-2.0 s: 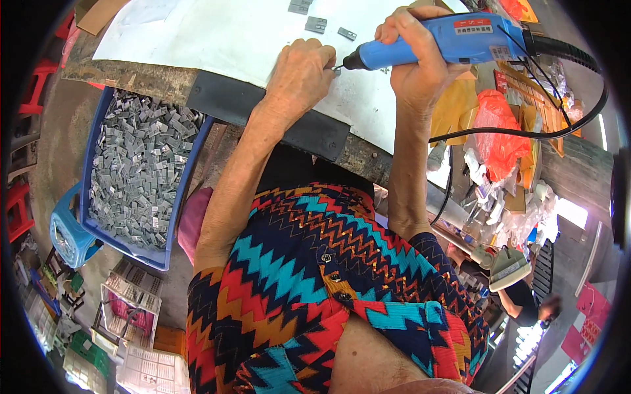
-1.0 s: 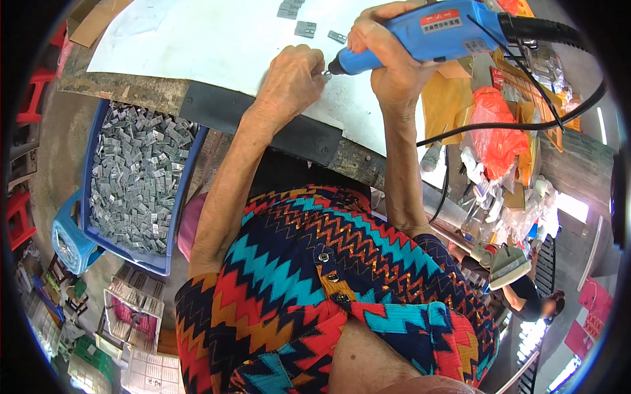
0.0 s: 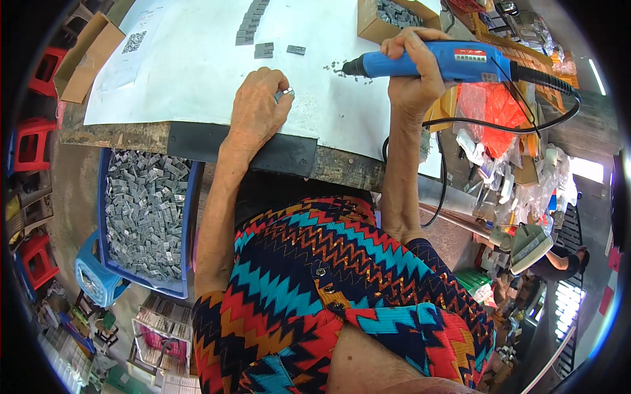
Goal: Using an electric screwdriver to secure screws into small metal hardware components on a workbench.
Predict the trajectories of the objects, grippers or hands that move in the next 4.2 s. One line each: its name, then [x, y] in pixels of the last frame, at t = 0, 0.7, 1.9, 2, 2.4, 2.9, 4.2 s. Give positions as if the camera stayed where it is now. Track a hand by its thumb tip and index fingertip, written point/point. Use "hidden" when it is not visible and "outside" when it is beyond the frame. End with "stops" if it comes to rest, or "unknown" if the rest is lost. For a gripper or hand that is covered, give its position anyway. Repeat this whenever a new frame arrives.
blue electric screwdriver: [434, 61] [426, 58] [428, 76] [427, 76] [429, 78] [432, 80] [428, 84]
small gray metal plate: [286, 93] [210, 93] stops
left hand: [287, 95]/[281, 90] [216, 93]/[208, 86] [323, 89]/[320, 80] [323, 89]/[320, 81] [324, 90]/[320, 81] [322, 90]/[321, 82] [308, 89]/[318, 78]
right hand: [411, 41]/[421, 32] [404, 39]/[409, 32] [428, 55]/[430, 47] [425, 56]/[428, 48] [429, 58]/[436, 52] [434, 60]/[441, 54] [447, 70]/[451, 60]

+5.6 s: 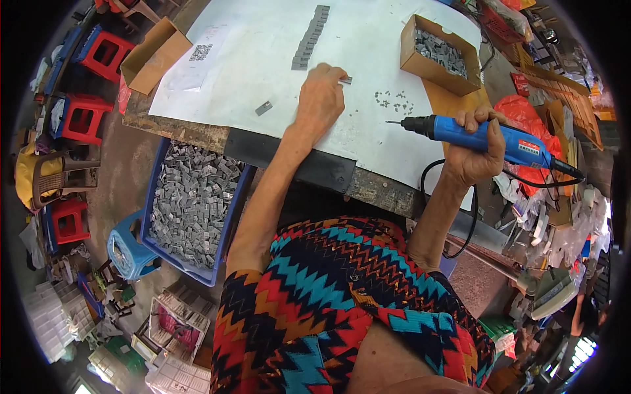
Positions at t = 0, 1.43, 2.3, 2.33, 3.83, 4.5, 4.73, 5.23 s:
blue electric screwdriver: [478, 138] [446, 114] [400, 76] [399, 76] [375, 68] [358, 83] [370, 86] [423, 99]
small gray metal plate: [344, 80] [333, 115] [335, 117] [335, 118] [338, 117] [335, 117] stops
left hand: [340, 84]/[346, 76] [334, 119]/[330, 114] [332, 119]/[329, 112] [332, 119]/[330, 112] [332, 120]/[330, 112] [336, 115]/[334, 105] [336, 119]/[332, 113] [332, 120]/[328, 115]
right hand: [493, 126]/[500, 114] [446, 98]/[452, 78] [366, 66]/[370, 52] [365, 66]/[369, 52] [329, 69]/[342, 58] [331, 100]/[351, 77] [323, 90]/[342, 68] [396, 86]/[404, 73]

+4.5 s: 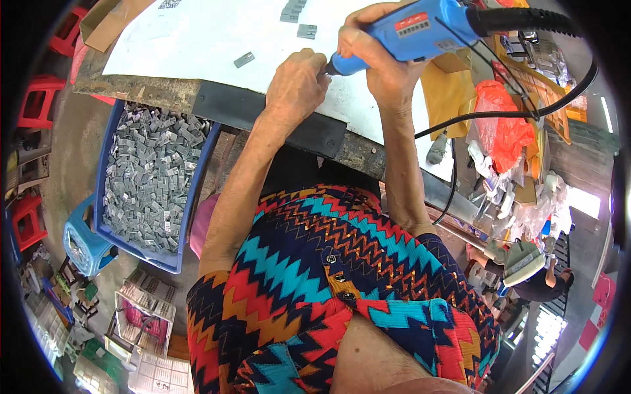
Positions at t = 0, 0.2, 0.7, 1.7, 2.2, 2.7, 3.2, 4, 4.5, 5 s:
blue electric screwdriver: [402, 37] [405, 45] [444, 69] [449, 77] [465, 96] [467, 99] [469, 97] [472, 111] [470, 114] [462, 82]
small gray metal plate: [324, 75] [323, 75] [320, 75] [281, 69] stops
small gray metal plate: [306, 34] [306, 34] [306, 34] [306, 34] [306, 34] [306, 34] [306, 34] [306, 34] [326, 37] [335, 72]
left hand: [325, 74]/[324, 62] [324, 77]/[320, 71] [320, 78]/[315, 73] [338, 86]/[336, 76] [346, 84]/[342, 78] [346, 92]/[344, 81] [344, 90]/[345, 74] [293, 38]/[299, 21] [317, 38]/[317, 32] [326, 73]/[325, 66]
right hand: [366, 48]/[394, 29] [349, 37]/[375, 19] [418, 51]/[428, 40] [430, 59]/[438, 46] [488, 89]/[487, 69] [489, 96]/[493, 74] [491, 94]/[495, 72] [483, 107]/[489, 86] [481, 108]/[487, 88] [455, 59]/[459, 50]

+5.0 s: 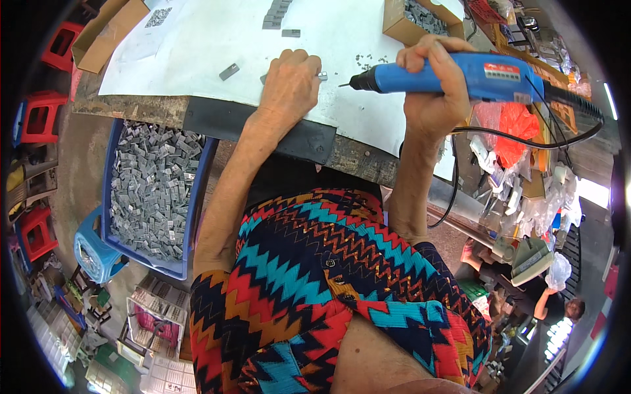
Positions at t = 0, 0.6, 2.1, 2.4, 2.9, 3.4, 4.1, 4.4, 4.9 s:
blue electric screwdriver: [449, 76] [409, 37] [399, 36] [428, 77] [449, 82] [430, 66] [444, 83] stops
small gray metal plate: [321, 76] [322, 79] [323, 81] [305, 77] [275, 73] [265, 72] [250, 73] stops
left hand: [314, 77]/[313, 70] [318, 81]/[315, 75] [320, 79]/[320, 71] [324, 84]/[320, 76] [273, 74]/[270, 71] [252, 72]/[259, 62] [339, 86]/[329, 73] [335, 83]/[327, 76] [334, 85]/[328, 78]
right hand: [438, 52]/[443, 41] [374, 19]/[377, 10] [351, 31]/[363, 14] [392, 59]/[403, 26] [444, 58]/[453, 51] [414, 45]/[423, 37] [455, 67]/[456, 51] stops

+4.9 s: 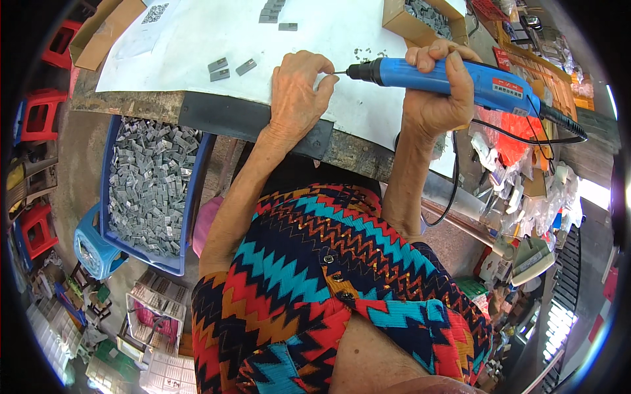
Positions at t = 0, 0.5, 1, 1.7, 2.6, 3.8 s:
blue electric screwdriver: [446, 80] [445, 82] [452, 86] [456, 89] [429, 61] [414, 51]
small gray metal plate: [288, 27] [288, 27] [288, 27] [315, 60] [334, 86] [335, 86]
left hand: [332, 79]/[326, 72] [333, 81]/[329, 73] [318, 75]/[323, 62] [306, 61]/[308, 53] [327, 88]/[325, 81] [330, 87]/[326, 81]
right hand: [454, 63]/[457, 48] [451, 63]/[457, 50] [460, 70]/[466, 55] [455, 65]/[464, 54] [398, 36]/[404, 27] [360, 39]/[374, 24]

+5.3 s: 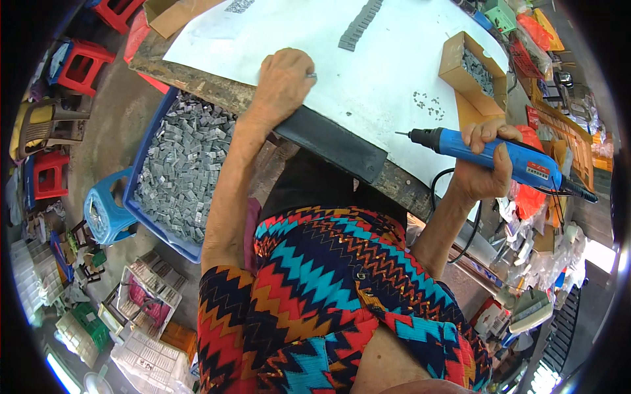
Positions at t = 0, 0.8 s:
blue electric screwdriver: [488, 154] [507, 164]
left hand: [313, 78]/[308, 72] [207, 109]/[206, 97]
right hand: [501, 154]/[509, 131] [511, 156]/[519, 144]

